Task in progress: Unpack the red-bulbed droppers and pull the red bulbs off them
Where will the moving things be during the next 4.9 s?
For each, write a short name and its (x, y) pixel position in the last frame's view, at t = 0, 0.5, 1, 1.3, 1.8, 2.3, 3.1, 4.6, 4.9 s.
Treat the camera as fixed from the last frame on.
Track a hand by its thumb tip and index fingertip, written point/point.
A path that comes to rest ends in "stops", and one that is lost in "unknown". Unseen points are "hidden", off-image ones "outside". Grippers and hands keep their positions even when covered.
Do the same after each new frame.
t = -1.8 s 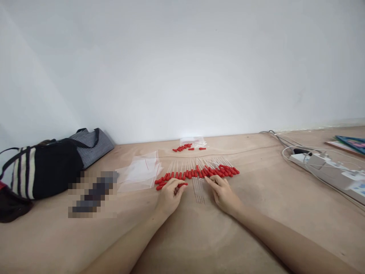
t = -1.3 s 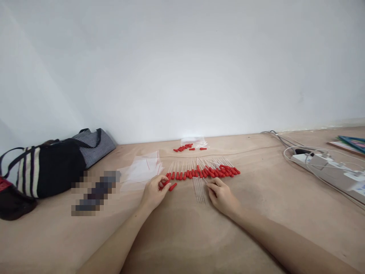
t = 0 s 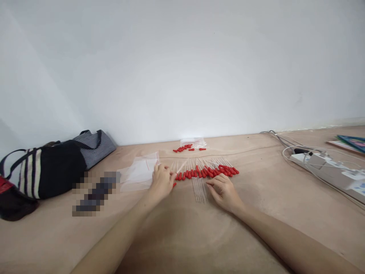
red rubber bulb: (171, 177) (192, 193) (192, 196) (194, 198) (193, 197) (175, 181) (159, 180) stops
clear glass dropper tube: (172, 167) (199, 193) (199, 196) (200, 197) (199, 196) (208, 183) (204, 189) hidden hidden
red rubber bulb: (167, 177) (167, 177) (167, 177) (167, 177) (167, 177) (167, 177) (167, 177) (195, 191) (195, 192)
clear glass dropper tube: hidden (170, 169) (170, 169) (170, 169) (170, 169) (170, 169) (170, 169) (202, 192) (201, 193)
left hand: (174, 174)/(173, 177) (192, 194)/(193, 194) (193, 194)/(192, 200) (191, 194)/(191, 202) (191, 194)/(192, 202) (175, 182)/(178, 178) (164, 178)/(165, 180) (194, 192)/(195, 195) (193, 191)/(194, 197)
right hand: (210, 185)/(205, 184) (202, 193)/(196, 192) (201, 194)/(201, 196) (201, 196)/(201, 198) (199, 194)/(201, 201) (213, 184)/(205, 184) (201, 194)/(201, 191) (205, 189)/(201, 192) (203, 191)/(202, 193)

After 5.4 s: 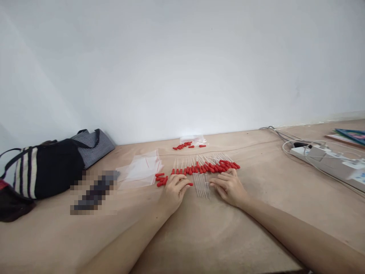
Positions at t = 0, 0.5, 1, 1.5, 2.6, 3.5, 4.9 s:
red rubber bulb: (189, 184) (163, 174) hidden hidden hidden hidden hidden
red rubber bulb: (173, 172) (173, 172) (172, 172) (170, 162) (198, 188) (196, 189) (172, 172)
clear glass dropper tube: (175, 163) (175, 163) (174, 163) (172, 154) (204, 188) (203, 189) (209, 184)
left hand: (187, 184)/(190, 184) (166, 173)/(166, 172) (173, 169)/(170, 172) (172, 162)/(171, 165) (199, 190)/(198, 189) (189, 188)/(191, 192) (174, 170)/(172, 173)
right hand: (213, 183)/(209, 184) (216, 182)/(209, 184) (209, 184)/(205, 186) (205, 200)/(205, 183) (207, 188)/(201, 186) (211, 188)/(209, 190) (210, 184)/(206, 184)

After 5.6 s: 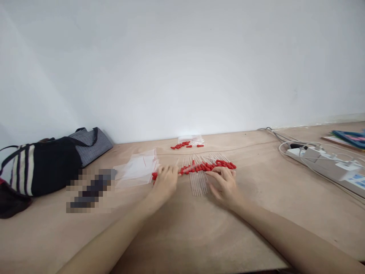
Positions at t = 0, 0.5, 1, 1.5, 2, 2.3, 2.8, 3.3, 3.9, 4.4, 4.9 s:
red rubber bulb: (174, 172) (193, 186) (193, 190) (179, 181) (157, 174) hidden hidden hidden hidden hidden hidden
clear glass dropper tube: (177, 163) (199, 187) (198, 190) (210, 180) (212, 182) hidden hidden hidden hidden hidden hidden
red rubber bulb: (175, 172) (175, 172) (175, 172) (175, 172) (175, 172) (175, 172) (174, 170) (191, 186) (193, 185) (192, 187) (192, 189)
clear glass dropper tube: hidden (177, 163) (177, 163) (177, 163) (177, 163) (177, 163) (177, 163) (197, 187) (199, 186) (198, 189) (199, 190)
left hand: (177, 172)/(177, 175) (193, 187)/(191, 188) (186, 189)/(190, 193) (178, 181)/(181, 183) (160, 171)/(159, 170) (171, 170)/(168, 171) (175, 167)/(171, 171) (187, 184)/(189, 185) (191, 186)/(195, 185) (187, 187)/(194, 189) (187, 188)/(194, 191)
right hand: (211, 181)/(206, 175) (203, 187)/(197, 185) (207, 188)/(200, 191) (213, 183)/(209, 184) (219, 181)/(212, 182) (213, 181)/(207, 177) (213, 181)/(208, 178) (204, 187)/(197, 184) (204, 186)/(198, 186) (203, 188)/(200, 189) (204, 190)/(201, 191)

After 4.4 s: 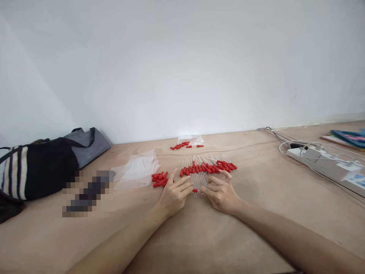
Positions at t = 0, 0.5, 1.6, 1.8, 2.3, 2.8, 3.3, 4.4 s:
red rubber bulb: (195, 190) (195, 193) (170, 171) hidden hidden hidden hidden hidden
clear glass dropper tube: (200, 191) (201, 192) (216, 184) hidden hidden hidden hidden hidden
red rubber bulb: (182, 173) (182, 173) (182, 173) (182, 172) (181, 170) (192, 192) (195, 189) (172, 175)
clear glass dropper tube: hidden hidden (183, 163) (185, 166) (191, 176) (198, 188) (201, 189) (217, 178)
left hand: (188, 188)/(195, 191) (188, 190)/(195, 192) (177, 170)/(173, 171) (182, 170)/(178, 175) (178, 168)/(176, 173) (189, 193)/(190, 195) (196, 191)/(196, 189) (175, 175)/(177, 174)
right hand: (204, 190)/(201, 191) (206, 192)/(202, 193) (219, 181)/(215, 181) (217, 179)/(212, 178) (210, 182)/(210, 183) (202, 188)/(197, 183) (204, 188)/(200, 189) (224, 179)/(215, 176)

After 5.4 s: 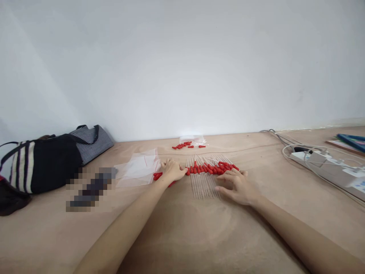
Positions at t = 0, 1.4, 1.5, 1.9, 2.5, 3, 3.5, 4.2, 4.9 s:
red rubber bulb: (186, 171) (186, 191) (189, 193) (192, 193) (196, 191) (180, 184) (175, 174) hidden hidden
clear glass dropper tube: hidden (197, 182) (203, 187) (199, 193) (201, 191) (214, 186) (213, 183) hidden hidden
red rubber bulb: hidden (187, 172) (187, 172) (187, 172) (187, 172) (187, 172) (187, 172) (187, 168) (177, 170)
clear glass dropper tube: hidden hidden hidden hidden (188, 162) (188, 162) (188, 162) (183, 161) (178, 160)
left hand: (188, 169)/(183, 174) (184, 192)/(183, 195) (186, 193)/(185, 196) (191, 194)/(191, 193) (196, 191)/(197, 191) (182, 184)/(186, 186) (174, 176)/(179, 171) (189, 167)/(184, 172) (177, 169)/(175, 176)
right hand: (217, 188)/(217, 182) (214, 186)/(217, 182) (209, 188)/(210, 181) (202, 190)/(199, 190) (204, 188)/(202, 191) (211, 185)/(211, 187) (215, 178)/(212, 179) (221, 178)/(219, 180) (216, 177)/(213, 177)

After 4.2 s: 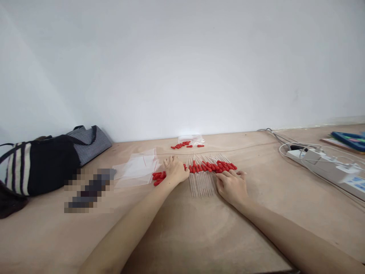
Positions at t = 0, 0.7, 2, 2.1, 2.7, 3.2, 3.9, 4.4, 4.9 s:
red rubber bulb: (185, 167) (176, 170) (197, 185) (198, 185) (198, 190) (197, 191) (169, 174) hidden hidden
clear glass dropper tube: (182, 161) (177, 160) (206, 184) (206, 184) (203, 190) (202, 191) (210, 182) (211, 183) hidden
left hand: (187, 167)/(183, 171) (176, 168)/(174, 176) (187, 183)/(188, 184) (186, 181)/(188, 183) (199, 190)/(197, 193) (197, 190)/(195, 195) (169, 174)/(174, 169) (170, 189)/(171, 190) (178, 190)/(180, 193)
right hand: (220, 177)/(217, 179) (214, 176)/(211, 176) (211, 183)/(205, 183) (210, 183)/(204, 183) (208, 189)/(204, 191) (207, 189)/(203, 191) (213, 179)/(205, 175) (215, 180)/(207, 176) (189, 183)/(189, 188)

